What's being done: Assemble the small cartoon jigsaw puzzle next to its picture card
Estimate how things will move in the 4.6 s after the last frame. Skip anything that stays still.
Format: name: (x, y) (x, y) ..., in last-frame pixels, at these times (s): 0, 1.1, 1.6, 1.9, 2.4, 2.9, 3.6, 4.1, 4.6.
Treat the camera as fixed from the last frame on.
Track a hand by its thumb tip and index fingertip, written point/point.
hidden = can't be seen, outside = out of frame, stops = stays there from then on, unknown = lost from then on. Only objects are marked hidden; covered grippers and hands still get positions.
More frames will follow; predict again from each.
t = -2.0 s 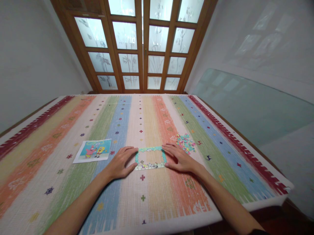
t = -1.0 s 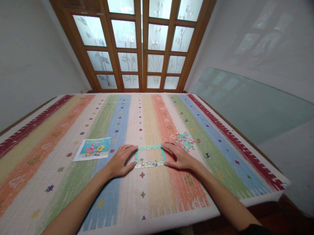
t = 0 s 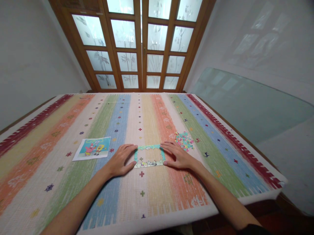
small jigsaw piece: hidden hidden hidden hidden hidden (183, 146) (178, 147) (168, 152) (148, 152)
left hand: (134, 161)/(138, 148) (132, 153)/(135, 152) (134, 154)/(135, 154) (135, 160)/(136, 155) (135, 162)/(136, 155) (135, 163)/(137, 154) (135, 164)/(137, 155) (138, 160)/(139, 159) (147, 174)/(149, 172)
right hand: (164, 164)/(159, 147) (182, 145)/(184, 145) (183, 146)/(181, 145) (183, 147)/(181, 145) (183, 147)/(182, 148) (183, 148)/(183, 147) (179, 148)/(178, 148) (168, 150)/(166, 144) (150, 154)/(146, 150)

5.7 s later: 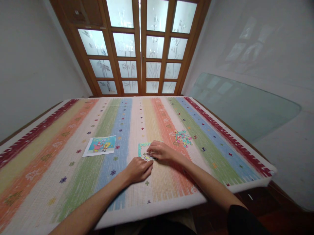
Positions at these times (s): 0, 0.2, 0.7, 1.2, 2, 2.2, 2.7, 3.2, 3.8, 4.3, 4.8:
small jigsaw piece: hidden hidden hidden (188, 135) (157, 145) (151, 148) stops
left hand: (151, 166)/(150, 169) (151, 167)/(150, 168) (151, 166)/(150, 168) (151, 166)/(150, 168) (149, 159)/(152, 155) (148, 158)/(150, 147) (150, 160)/(152, 148) (150, 160)/(152, 150) (150, 160)/(152, 150) (150, 159)/(151, 148) (149, 158)/(150, 147)
right hand: (149, 155)/(147, 156) (150, 154)/(149, 154) (190, 131)/(187, 132) (187, 134)/(189, 136) (158, 146)/(157, 144) (153, 149)/(151, 148) (151, 149)/(150, 150) (152, 148)/(152, 148) (152, 148)/(151, 148) (155, 147)/(151, 146) (164, 141)/(160, 140)

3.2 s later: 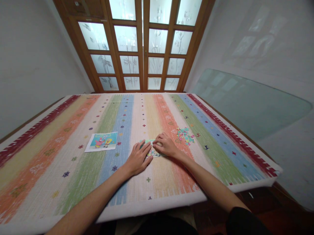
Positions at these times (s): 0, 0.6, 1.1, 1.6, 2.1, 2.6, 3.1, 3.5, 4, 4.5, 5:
small jigsaw piece: hidden hidden hidden hidden hidden (186, 130) (179, 130) (159, 140) (154, 142) stops
left hand: (151, 157)/(154, 147) (152, 157)/(153, 147) (151, 156)/(153, 145) (150, 155)/(151, 144) (148, 153)/(150, 144) (145, 151)/(146, 141) (147, 153)/(147, 141) (147, 154)/(147, 145) stops
right hand: (154, 145)/(153, 145) (153, 145)/(152, 145) (157, 144)/(153, 143) (165, 138)/(162, 137) (186, 130)/(183, 128) (186, 131)/(185, 131) (178, 130)/(178, 130) (160, 141)/(159, 140) (154, 143)/(153, 143) stops

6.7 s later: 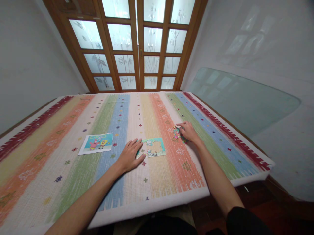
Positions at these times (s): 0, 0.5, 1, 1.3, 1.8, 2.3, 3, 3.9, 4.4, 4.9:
small jigsaw piece: hidden hidden hidden hidden (182, 130) (181, 129) (149, 141) (145, 143) stops
right hand: (179, 129)/(175, 127) (177, 139)/(174, 135) (186, 131)/(183, 129) (184, 134)/(181, 130) (183, 132)/(182, 130) (182, 131)/(181, 130) (150, 142)/(149, 142) (146, 144)/(146, 144) stops

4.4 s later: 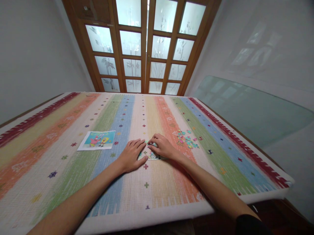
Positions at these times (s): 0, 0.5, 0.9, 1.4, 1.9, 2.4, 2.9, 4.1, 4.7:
small jigsaw piece: hidden hidden hidden hidden hidden hidden (186, 138) (169, 139) (152, 148)
right hand: (149, 147)/(148, 146) (149, 147)/(148, 145) (150, 146)/(148, 146) (171, 130)/(163, 132) (199, 130)/(193, 131) (187, 140)/(185, 140) (188, 140)/(184, 139) (170, 141)/(169, 140) (152, 149)/(151, 150)

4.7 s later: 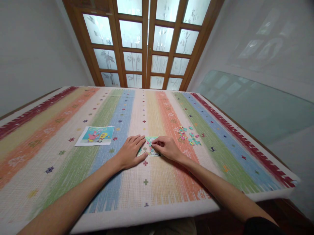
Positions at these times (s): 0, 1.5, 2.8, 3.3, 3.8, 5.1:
left hand: (146, 154)/(148, 142) (147, 153)/(148, 142) (146, 152)/(146, 141) (146, 153)/(150, 144) (141, 151)/(149, 149) (145, 151)/(150, 150)
right hand: (152, 145)/(151, 146) (152, 147)/(150, 145) (158, 148)/(150, 149) (188, 127)/(180, 125) (194, 133)/(190, 134) (182, 136)/(179, 134)

